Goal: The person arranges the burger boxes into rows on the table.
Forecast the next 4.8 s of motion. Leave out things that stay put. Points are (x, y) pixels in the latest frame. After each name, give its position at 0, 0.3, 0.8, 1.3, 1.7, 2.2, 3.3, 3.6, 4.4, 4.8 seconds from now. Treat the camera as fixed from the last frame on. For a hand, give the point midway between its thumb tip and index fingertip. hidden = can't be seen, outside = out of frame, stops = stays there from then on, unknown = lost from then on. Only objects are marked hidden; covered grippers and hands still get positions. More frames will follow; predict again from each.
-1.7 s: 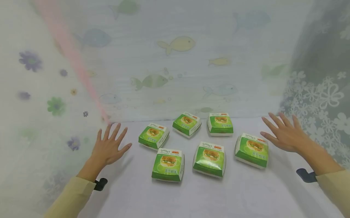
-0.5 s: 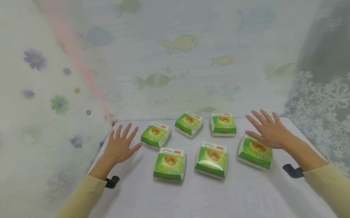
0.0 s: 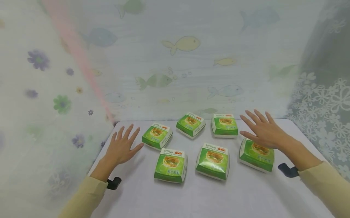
right hand: (239, 125) (234, 125) (225, 125) (216, 125) (209, 125) (198, 124) (179, 126) (176, 126) (170, 130) (169, 130)

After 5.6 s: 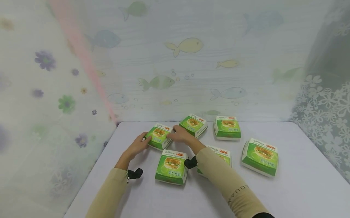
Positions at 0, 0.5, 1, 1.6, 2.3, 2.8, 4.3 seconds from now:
right hand: (168, 132) (168, 135) (170, 131) (169, 133) (171, 138) (172, 130) (170, 140)

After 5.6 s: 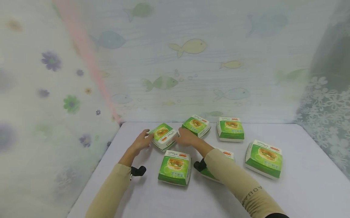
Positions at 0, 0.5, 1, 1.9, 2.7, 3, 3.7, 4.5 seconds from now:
green and white burger box: (164, 136) (164, 136) (165, 136) (164, 136) (164, 135) (165, 131) (168, 128) (168, 128)
left hand: (149, 132) (151, 133) (150, 132) (152, 133) (153, 135) (154, 131) (157, 128) (156, 128)
right hand: (175, 133) (174, 138) (176, 135) (175, 140) (172, 141) (172, 137) (174, 134) (176, 133)

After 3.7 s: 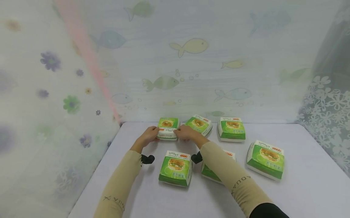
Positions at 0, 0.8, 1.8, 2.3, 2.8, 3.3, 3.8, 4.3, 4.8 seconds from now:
left hand: (158, 128) (157, 128) (155, 144) (163, 157) (163, 160) (158, 154) (159, 159) (162, 153) (159, 158)
right hand: (175, 134) (177, 133) (184, 143) (184, 153) (183, 157) (183, 159) (182, 157) (183, 165) (181, 152)

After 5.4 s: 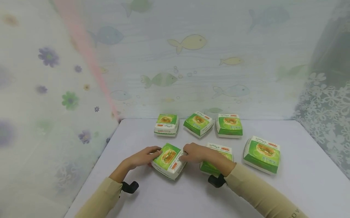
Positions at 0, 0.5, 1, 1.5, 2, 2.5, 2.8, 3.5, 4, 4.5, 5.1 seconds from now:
green and white burger box: (169, 161) (170, 161) (170, 159) (171, 159) (169, 157) (165, 155) (160, 154) (157, 155) stops
left hand: (161, 151) (158, 156) (158, 151) (155, 151) (158, 150) (156, 148) (150, 146) (145, 145) (155, 132) (172, 124) (183, 121)
right hand: (181, 158) (181, 153) (181, 157) (180, 154) (180, 159) (177, 159) (171, 158) (170, 159) (179, 145) (198, 129) (205, 119)

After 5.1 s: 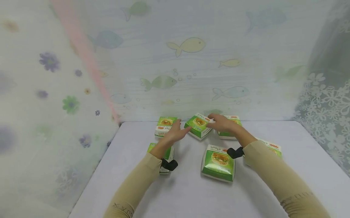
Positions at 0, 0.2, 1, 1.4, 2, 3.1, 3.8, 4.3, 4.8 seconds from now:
left hand: (183, 123) (185, 123) (188, 122) (188, 122) (188, 124) (187, 125) (188, 123) (189, 131) (190, 127)
right hand: (206, 121) (206, 119) (204, 125) (206, 123) (205, 128) (204, 120) (203, 126) (203, 123) (206, 131)

